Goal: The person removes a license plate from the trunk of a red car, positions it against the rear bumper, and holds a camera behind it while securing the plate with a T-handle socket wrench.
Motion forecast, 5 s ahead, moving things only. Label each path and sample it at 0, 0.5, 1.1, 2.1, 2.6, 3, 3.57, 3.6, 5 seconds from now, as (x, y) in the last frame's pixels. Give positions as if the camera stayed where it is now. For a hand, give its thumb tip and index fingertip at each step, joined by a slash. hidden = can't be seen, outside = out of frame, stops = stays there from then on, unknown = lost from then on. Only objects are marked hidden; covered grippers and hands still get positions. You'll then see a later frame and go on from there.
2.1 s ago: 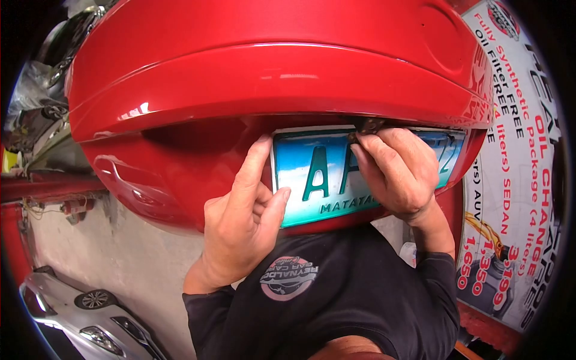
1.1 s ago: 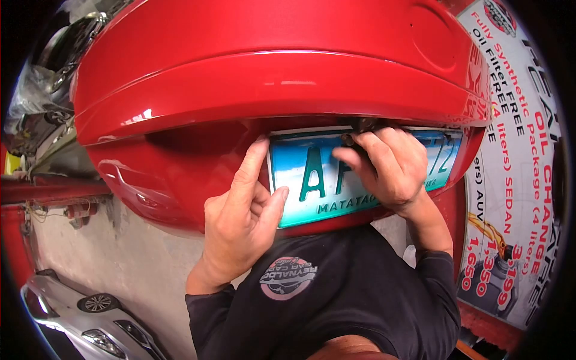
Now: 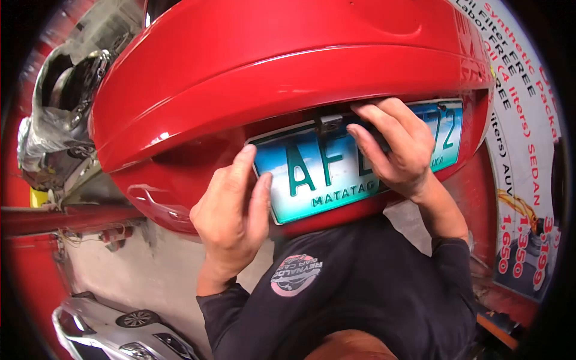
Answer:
blue and green license plate: (364, 165) (381, 179) (382, 185) (388, 172) (387, 170) (390, 168) (391, 169) (392, 169) (395, 163)
small black backup camera: (332, 124) (334, 116) (346, 118) (361, 116) (361, 116) (361, 115) (359, 113) (359, 113) (367, 111)
left hand: (263, 176)/(249, 143) (297, 150)/(325, 119) (302, 155)/(339, 119) (315, 138)/(339, 116) (313, 143)/(342, 122) (319, 138)/(343, 121) (316, 138)/(344, 123) (316, 137)/(346, 123) (315, 142)/(330, 123)
right hand: (356, 126)/(362, 108) (349, 128)/(357, 108) (357, 131)/(369, 108) (370, 125)/(376, 106) (370, 123)/(378, 112) (369, 123)/(380, 116) (372, 124)/(379, 111) (372, 123)/(379, 110) (393, 133)/(402, 111)

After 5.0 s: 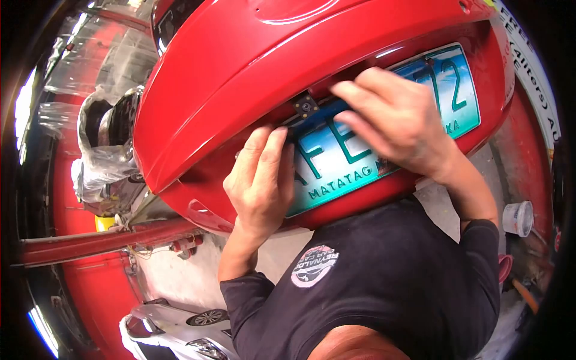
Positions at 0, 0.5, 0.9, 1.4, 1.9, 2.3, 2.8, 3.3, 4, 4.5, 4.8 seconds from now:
blue and green license plate: (364, 146) (348, 164) (341, 166) (338, 158) (380, 133) stops
left hand: (281, 145)/(280, 127) (286, 145)/(281, 124) (273, 159)/(257, 135) (271, 161)/(265, 129) (284, 153)/(276, 134) (289, 130)/(273, 130) (283, 136)/(271, 129) (284, 137)/(271, 129) (285, 144)/(282, 124) (285, 134)/(279, 127) (281, 142)/(279, 131)
right hand: (349, 115)/(344, 90) (311, 121)/(326, 107) (307, 118)/(326, 105) (325, 121)/(308, 104) (439, 68)/(435, 52) (431, 67)/(426, 51) (425, 62)/(435, 60) (417, 60)/(424, 55) (426, 62)/(433, 53) (429, 63)/(429, 52) (422, 59)/(428, 57)

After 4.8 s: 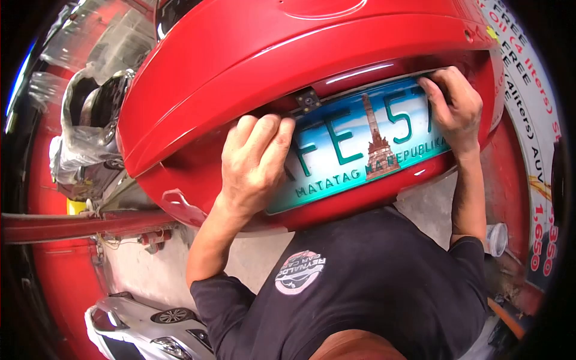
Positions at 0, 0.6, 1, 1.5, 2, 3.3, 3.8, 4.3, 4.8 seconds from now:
T-handle socket wrench: hidden hidden hidden hidden hidden hidden (395, 104) (446, 209) (499, 248)
left hand: (283, 134)/(285, 121) (292, 127)/(288, 121) (295, 153)/(286, 124) (349, 243)/(355, 225) (401, 268)/(408, 254) (381, 111)/(377, 112) (390, 109)/(382, 109) (429, 234)/(431, 234) (440, 285)/(445, 272)
right hand: (425, 77)/(432, 76) (432, 81)/(438, 76) (483, 97)/(486, 86) (493, 152)/(494, 143) (414, 215)/(408, 213) (381, 269)/(383, 269) (383, 267)/(385, 267) (455, 238)/(450, 223) (484, 292)/(492, 275)

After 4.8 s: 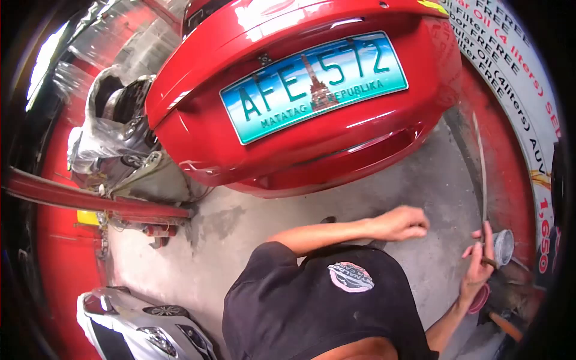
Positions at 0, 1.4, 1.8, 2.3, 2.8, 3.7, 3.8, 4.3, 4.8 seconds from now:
T-handle socket wrench: (483, 184) (374, 114) (354, 109) (338, 104) (327, 102) (350, 95) (352, 95) (357, 97) (345, 90)
red trunk lid: (292, 54) (274, 64) (268, 76) (272, 76) (274, 73) (271, 73) (269, 73) (267, 71) (274, 70)
left hand: (422, 235)/(427, 223) (211, 67)/(211, 58) (247, 65)/(265, 50) (251, 60)/(271, 54) (246, 62)/(265, 55) (258, 67)/(274, 54) (256, 68)/(272, 54) (255, 62)/(275, 53) (257, 61)/(275, 54)
right hand: (479, 241)/(484, 220) (450, 187)/(442, 149) (436, 157)/(420, 121) (409, 149)/(391, 114) (397, 149)/(376, 115) (434, 139)/(418, 101) (438, 137)/(422, 101) (441, 139)/(431, 107) (431, 129)/(422, 94)

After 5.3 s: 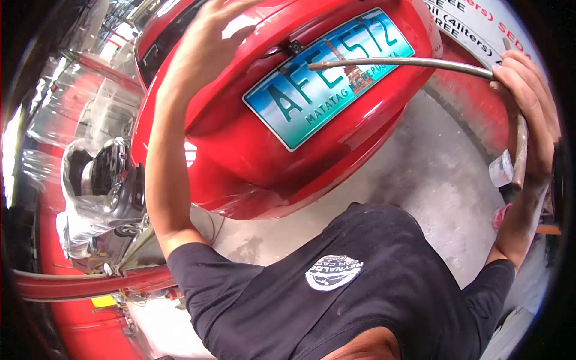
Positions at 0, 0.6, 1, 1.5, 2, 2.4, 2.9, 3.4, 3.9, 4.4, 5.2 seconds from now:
T-handle socket wrench: (430, 63) (427, 59) (421, 56) (400, 45) (386, 50) (361, 42) (310, 39) (283, 35) (293, 24) (315, 26) (315, 37)
left hand: (261, 38)/outside (264, 94)/(272, 74) (260, 100)/(263, 82) (292, 110)/(292, 98) (303, 67)/(329, 56) (292, 69)/(315, 60) (274, 67)/(297, 63) (267, 63)/(287, 45) (267, 53)/(287, 41) (269, 49)/(294, 38) (265, 54)/(284, 46)
right hand: (512, 89)/(505, 60) (498, 75)/(493, 55) (494, 72)/(490, 49) (480, 50)/(473, 31) (482, 56)/(470, 30) (473, 56)/(434, 6) outside outside outside unknown

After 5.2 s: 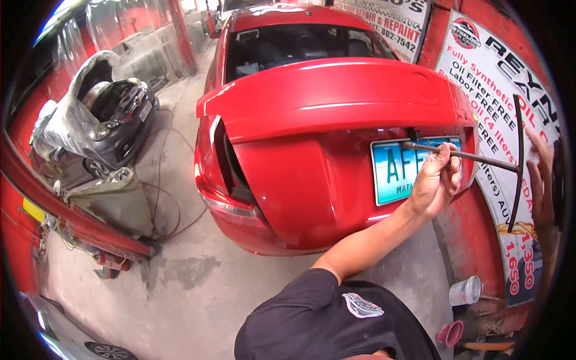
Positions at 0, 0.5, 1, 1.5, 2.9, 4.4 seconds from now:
right hand: (535, 161)/(534, 135) (524, 162)/(521, 156) (530, 169)/(529, 145) (524, 178)/(521, 155) (520, 178)/(521, 144) (517, 182)/(514, 159)

